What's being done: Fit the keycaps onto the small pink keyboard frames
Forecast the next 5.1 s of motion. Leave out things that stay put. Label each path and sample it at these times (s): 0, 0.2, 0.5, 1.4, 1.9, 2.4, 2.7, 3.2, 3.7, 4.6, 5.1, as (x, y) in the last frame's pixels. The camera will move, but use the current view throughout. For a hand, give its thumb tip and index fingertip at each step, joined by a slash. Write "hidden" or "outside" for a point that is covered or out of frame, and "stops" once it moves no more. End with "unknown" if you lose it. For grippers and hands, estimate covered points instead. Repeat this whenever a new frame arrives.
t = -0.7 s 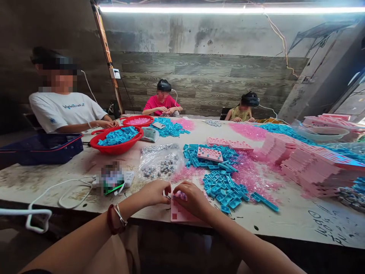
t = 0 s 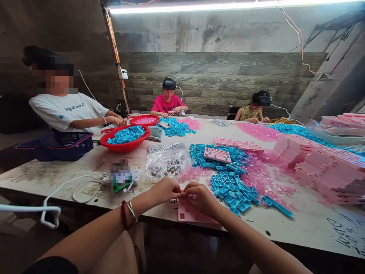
left hand: (183, 196)/(180, 198) (181, 197)/(180, 198) (181, 197)/(178, 199) (181, 187)/(180, 188) (175, 173)/(177, 173) (181, 187)/(186, 188) (186, 201)/(191, 207) (188, 207)/(195, 210) (188, 204)/(195, 206) (166, 170)/(168, 167) unknown
right hand: (181, 196)/(181, 199) (181, 196)/(181, 200) (181, 196)/(181, 202) (184, 191)/(181, 193) (186, 180)/(185, 181) (200, 185)/(196, 182) (207, 205)/(203, 203) (205, 211)/(201, 209) (206, 210)/(200, 208) stops

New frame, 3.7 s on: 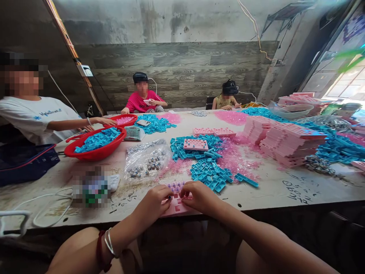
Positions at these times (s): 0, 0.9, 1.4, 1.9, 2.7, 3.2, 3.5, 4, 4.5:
left hand: (169, 199)/(175, 199) (142, 170)/(145, 167) unknown
right hand: (186, 200)/(180, 199) (186, 199)/(182, 200) (185, 198)/(180, 199) (186, 198)/(181, 200) (185, 195)/(180, 193) (174, 197)/(169, 195) (174, 197)/(168, 195) (172, 198)/(168, 199) (170, 198)/(169, 199)

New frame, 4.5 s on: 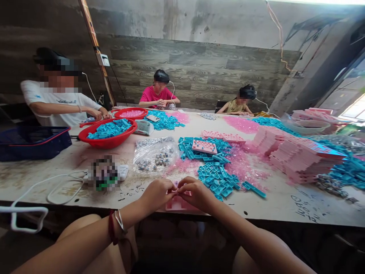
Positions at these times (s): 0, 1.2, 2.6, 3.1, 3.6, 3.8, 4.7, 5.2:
small pink keyboard frame: (181, 197) (184, 200) (185, 210) (181, 208) (177, 196) stops
left hand: (177, 194)/(174, 196) (176, 194)/(175, 199) (178, 209)/(185, 180) (175, 212)/(184, 182) (169, 193)/(168, 183) (160, 168)/(161, 170) (175, 189)/(177, 191) (176, 193)/(177, 197)
right hand: (177, 195)/(176, 195) (179, 193)/(181, 199) (177, 209)/(178, 199) (172, 208)/(173, 193) (190, 172)/(188, 172) (191, 171)/(188, 167) (189, 204)/(184, 203) (188, 204)/(184, 203)

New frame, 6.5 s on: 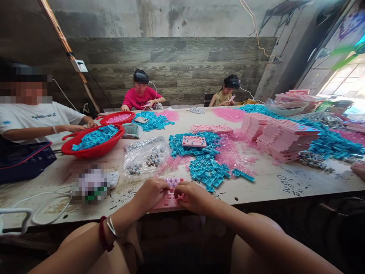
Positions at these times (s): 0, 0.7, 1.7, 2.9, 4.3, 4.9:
left hand: (165, 189)/(170, 193) (164, 188)/(167, 186) (167, 189)/(166, 192) (150, 169)/(157, 167) (171, 185)/(174, 185) (170, 188)/(172, 192)
right hand: (180, 201)/(176, 200) (178, 195)/(174, 192) (167, 192)/(166, 194) (178, 172)/(170, 174) (183, 191)/(176, 191) (184, 196)/(178, 195)

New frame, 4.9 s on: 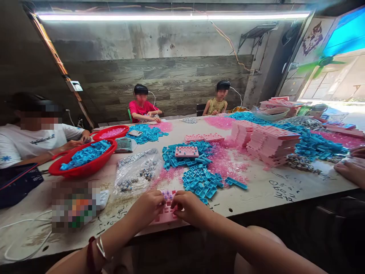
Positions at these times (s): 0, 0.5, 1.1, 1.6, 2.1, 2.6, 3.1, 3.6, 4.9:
left hand: (162, 204)/(164, 208) (162, 204)/(166, 207) (160, 203)/(169, 206) (161, 202)/(169, 195) (158, 205)/(168, 193) (157, 205)/(166, 198) (158, 205)/(164, 200) stops
right hand: (177, 211)/(171, 211) (179, 211)/(172, 211) (178, 212)/(173, 211) (180, 211)/(173, 211) (179, 202)/(172, 199) (167, 203)/(164, 201) (165, 205)/(161, 205) (167, 204)/(161, 202) (171, 199)/(167, 200)

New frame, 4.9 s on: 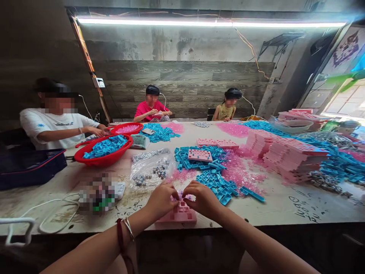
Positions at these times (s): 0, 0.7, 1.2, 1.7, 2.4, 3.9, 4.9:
right hand: (186, 199)/(183, 200) (189, 196)/(184, 197) (189, 193)/(185, 194) (187, 195)/(184, 195) (181, 203)/(177, 202) (176, 205)/(177, 207) (177, 203)/(176, 206)

